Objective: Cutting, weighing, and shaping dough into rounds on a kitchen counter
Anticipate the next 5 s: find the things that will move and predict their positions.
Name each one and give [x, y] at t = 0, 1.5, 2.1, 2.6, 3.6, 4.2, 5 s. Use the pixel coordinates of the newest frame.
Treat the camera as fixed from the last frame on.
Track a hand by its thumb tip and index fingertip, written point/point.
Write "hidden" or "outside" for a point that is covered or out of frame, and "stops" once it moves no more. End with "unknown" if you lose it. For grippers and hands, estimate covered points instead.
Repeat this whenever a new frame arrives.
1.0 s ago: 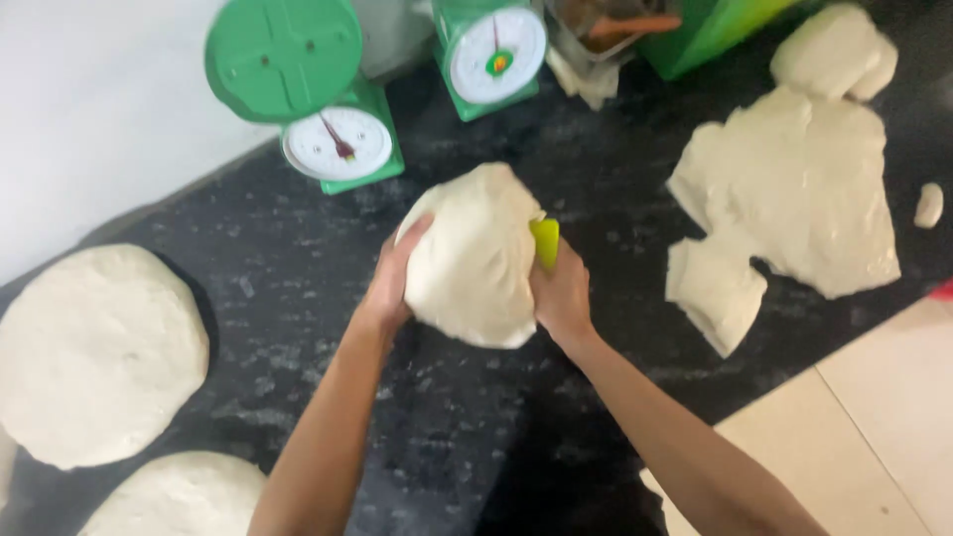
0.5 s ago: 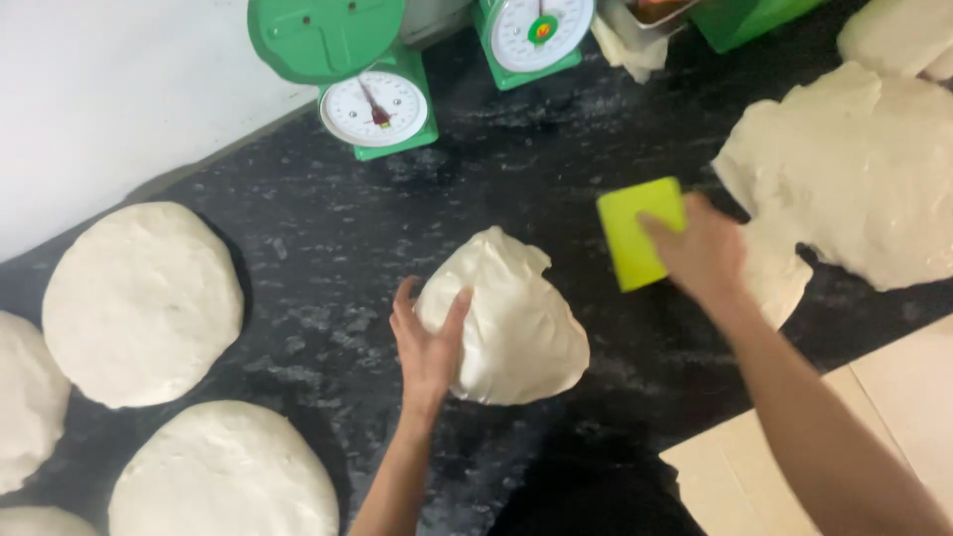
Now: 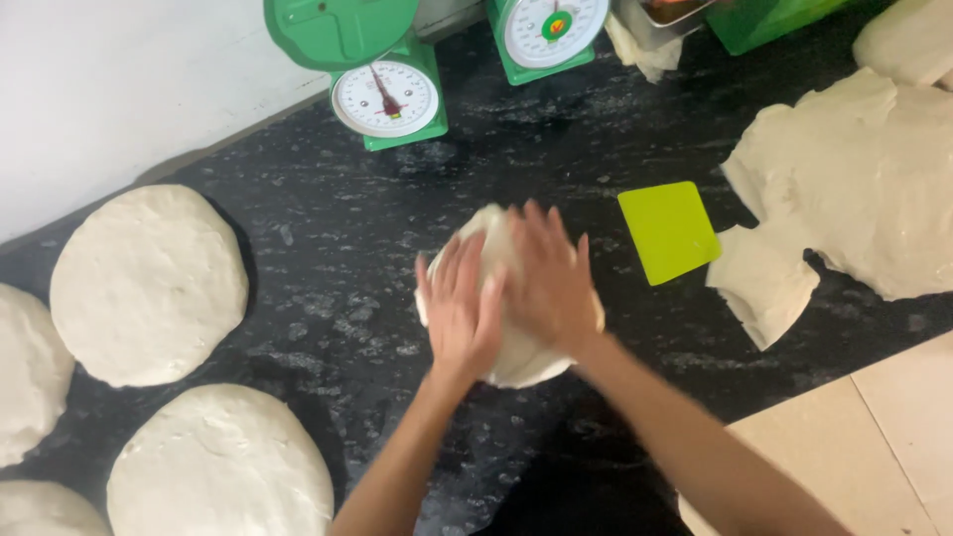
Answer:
large dough ball: [506, 298] [506, 286] [526, 304] [536, 324] [531, 293] [326, 12] [359, 58]
green kitchen scale: [369, 67] [369, 67] [369, 67] [354, 47] [366, 172] stops
left hand: [487, 274]/[475, 229] [440, 259]/[416, 228] [498, 252]/[492, 241] [329, 65]/[343, 76] [481, 289]/[471, 263] outside [169, 51]/[189, 44]
right hand: [501, 270]/[511, 215] [561, 241]/[542, 262] [525, 250]/[509, 234] [624, 261]/[621, 219] [563, 294]/[581, 244] outside outside

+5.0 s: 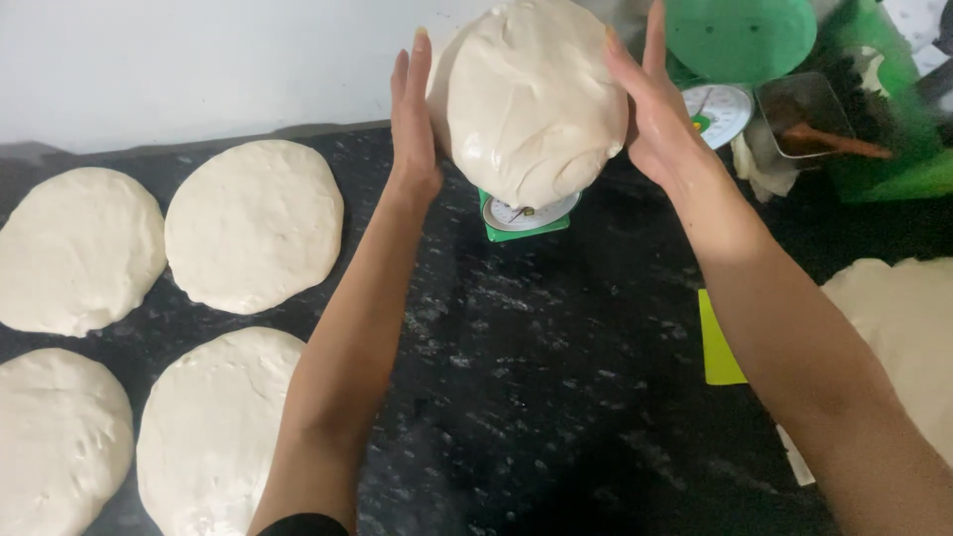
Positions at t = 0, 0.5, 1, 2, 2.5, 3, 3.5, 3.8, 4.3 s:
large dough ball: [530, 101] [528, 98] [580, 41] [593, 430] [565, 422] [564, 417] stops
lime green dough scraper: [721, 342] [721, 342] [721, 342] [721, 342] [637, 348] [659, 320] [654, 387] [725, 330] [837, 422]
green kitchen scale: [526, 208] [526, 208] [526, 208] [526, 208] [526, 208] [526, 208] [526, 208] [526, 208] [513, 170]
thin dough strip: hidden hidden hidden hidden hidden [638, 338] [675, 334] stops
small dough scrap: hidden hidden hidden hidden hidden hidden [630, 373] [657, 368] [702, 360]
left hand: [417, 54]/[402, 47] [422, 45]/[473, 31] [610, 3]/outside [606, 424]/[576, 370] [618, 364]/[596, 342] [610, 360]/[587, 305] [645, 404]/[624, 365] [637, 366]/[639, 307] [499, 170]/[468, 134]
right hand: [612, 46]/[666, 0] [619, 52]/[584, 39] [654, 35]/[618, 9] [719, 350]/[792, 310] [641, 358]/[666, 360] [667, 332]/[685, 335] [652, 408]/[670, 417] [731, 338]/[748, 347] [822, 402]/[894, 390]

